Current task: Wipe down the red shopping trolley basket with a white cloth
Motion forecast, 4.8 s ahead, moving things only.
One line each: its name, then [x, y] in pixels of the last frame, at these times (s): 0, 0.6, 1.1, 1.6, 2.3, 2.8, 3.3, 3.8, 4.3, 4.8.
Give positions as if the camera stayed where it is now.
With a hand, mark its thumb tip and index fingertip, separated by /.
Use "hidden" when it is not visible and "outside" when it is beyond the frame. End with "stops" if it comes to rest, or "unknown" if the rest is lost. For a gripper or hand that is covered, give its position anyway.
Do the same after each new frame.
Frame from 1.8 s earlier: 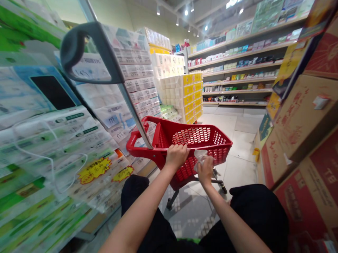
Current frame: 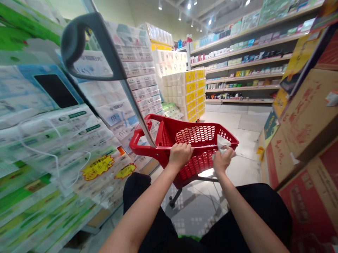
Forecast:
white cloth: [222, 144] [234, 146] [192, 152] [221, 149] [222, 149] [192, 150] [206, 143] [208, 145] [201, 136] [199, 136]
left hand: [193, 149]/[189, 151] [187, 151]/[185, 152] [185, 151]/[184, 149] [186, 148]/[185, 146] [187, 149]/[186, 145] [192, 148]/[188, 138] [183, 144]/[188, 138] [189, 145]/[188, 145] [177, 127]/[177, 123] [174, 129]/[180, 125]
right hand: [220, 153]/[223, 149] [239, 145]/[236, 140] [191, 153]/[189, 147] [222, 149]/[221, 145] [227, 151]/[224, 146] [192, 152]/[191, 142] [226, 142]/[228, 132] [231, 142]/[229, 136] [227, 128]/[233, 119] [223, 134]/[219, 132]

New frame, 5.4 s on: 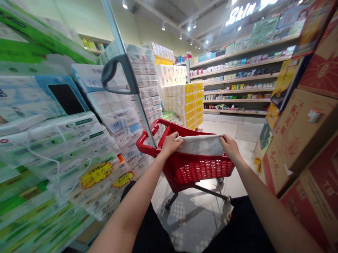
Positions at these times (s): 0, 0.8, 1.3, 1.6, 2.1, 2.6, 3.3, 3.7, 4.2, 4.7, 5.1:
red shopping trolley: [189, 155] [192, 154] [187, 155] [181, 157] [172, 159] [180, 161] [184, 160] [183, 159] [189, 159] [192, 157] [191, 156]
white cloth: [201, 145] [190, 149] [183, 159] [178, 163] [204, 169] [178, 167] [176, 165] [198, 172] [163, 153] [196, 169] [196, 170]
left hand: [181, 139]/[179, 141] [192, 153]/[194, 148] [182, 157]/[184, 151] [177, 163]/[174, 159] [203, 168]/[201, 166] [174, 164]/[174, 163] [177, 164]/[174, 159] [194, 172]/[195, 165] [160, 152]/[161, 147] [197, 169]/[193, 161] [192, 168]/[193, 161]
right hand: [221, 136]/[219, 139] [228, 161]/[229, 157] [221, 161]/[225, 164] [215, 164]/[218, 167] [209, 171]/[208, 168] [215, 172]/[217, 171] [203, 177]/[209, 177] [204, 176]/[208, 175] [207, 178]/[213, 172] [208, 176]/[214, 172] [208, 177]/[215, 176]

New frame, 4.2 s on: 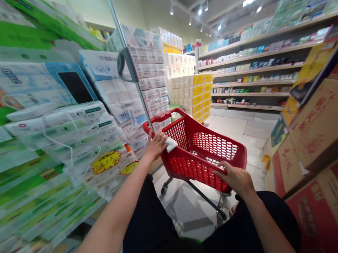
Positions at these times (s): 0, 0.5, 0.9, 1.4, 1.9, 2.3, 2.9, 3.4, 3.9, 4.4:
red shopping trolley: [197, 152] [200, 150] [199, 149] [202, 149] [194, 148] [192, 148] [191, 149] [191, 150] [189, 149] [186, 150]
white cloth: [170, 144] [203, 162] [204, 163] [186, 148] [185, 152] [206, 160] [176, 156] [222, 163] [203, 154] [225, 154]
left hand: [167, 143]/[168, 138] [204, 162]/[201, 154] [200, 161]/[200, 154] [184, 147]/[184, 142] [183, 150]/[182, 147] [201, 159]/[203, 151] [175, 146]/[174, 139] [179, 149]/[173, 144] [183, 150]/[177, 138] [182, 151]/[175, 140]
right hand: [215, 171]/[221, 166] [217, 170]/[222, 166] [216, 170]/[223, 170] [225, 167]/[233, 168] [216, 162]/[215, 150] [213, 156]/[213, 146] [176, 153]/[178, 151] [224, 163]/[224, 159] [198, 155]/[198, 147] [227, 156]/[224, 149]

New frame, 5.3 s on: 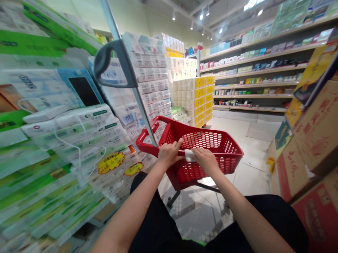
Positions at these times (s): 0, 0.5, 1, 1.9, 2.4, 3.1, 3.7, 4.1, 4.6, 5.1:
white cloth: [191, 155] [237, 149] [206, 154] [197, 162] [209, 156] [202, 157] [211, 146] [202, 150] [219, 150] [208, 153]
left hand: [184, 156]/[182, 139] [191, 155]/[187, 139] [193, 154]/[192, 142] [195, 154]/[191, 151] [197, 154]/[192, 152] [195, 154]/[191, 152] [195, 154]/[191, 154] [189, 154]/[186, 154] [189, 151]/[187, 153] [185, 150]/[183, 149]
right hand: [192, 156]/[192, 152] [236, 157]/[237, 147] [208, 158]/[206, 153] [188, 168]/[188, 159] [207, 159]/[208, 154] [199, 162]/[199, 158] [212, 150]/[210, 145] [204, 156]/[202, 148] [216, 154]/[215, 149] [214, 157]/[212, 151]

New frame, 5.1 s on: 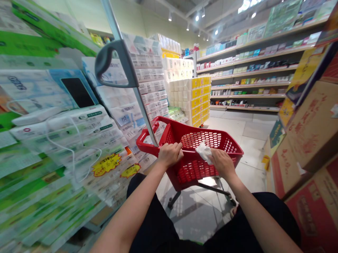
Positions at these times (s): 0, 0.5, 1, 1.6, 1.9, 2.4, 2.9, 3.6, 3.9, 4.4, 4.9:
red shopping trolley: [193, 152] [194, 149] [195, 149] [195, 150] [192, 147] [186, 147] [183, 150] [187, 145] [190, 145] [192, 144] [188, 146]
white cloth: [205, 153] [200, 147] [210, 151] [191, 150] [228, 152] [210, 160] [212, 163] [200, 165] [200, 165] [219, 155] [197, 167]
left hand: [181, 150]/[180, 149] [183, 146]/[182, 147] [183, 147]/[182, 147] [183, 149]/[181, 148] [179, 146]/[177, 148] [192, 154]/[191, 151] [176, 156]/[174, 157] [179, 148]/[181, 147] [191, 155]/[194, 155] [190, 159]/[193, 152] [190, 162]/[189, 158]
right hand: [210, 157]/[209, 151] [203, 155]/[201, 143] [218, 155]/[210, 150] [189, 153]/[189, 150] [225, 155]/[226, 153] [207, 162]/[209, 160] [214, 168]/[210, 164] [197, 171]/[195, 166] [194, 170]/[191, 164] [219, 161]/[216, 157] [197, 172]/[193, 166]

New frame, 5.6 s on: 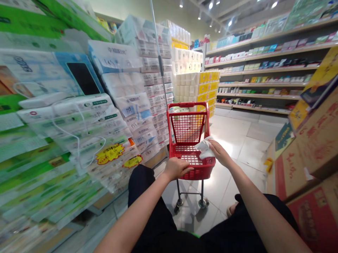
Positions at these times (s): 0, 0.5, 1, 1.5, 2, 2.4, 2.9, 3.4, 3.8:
red shopping trolley: [190, 143] [190, 144] [191, 147] [192, 146] [195, 146] [196, 146] stops
white cloth: [205, 148] [206, 161] [208, 148] [203, 163] [185, 171] [213, 142] [193, 159] [204, 154] [202, 152]
left hand: [193, 169]/[185, 170] [192, 171]/[185, 171] [196, 177]/[188, 176] [184, 164]/[179, 168] [183, 157]/[185, 159] [185, 161]/[182, 164] [183, 159]/[180, 164] [188, 160]/[187, 164] [189, 159]/[185, 164]
right hand: [211, 146]/[206, 142] [207, 164]/[203, 162] [208, 145]/[204, 145] [202, 168]/[198, 167] [186, 181]/[179, 170] [217, 144]/[213, 137] [194, 165]/[189, 156] [205, 155]/[199, 152] [203, 157]/[203, 151]

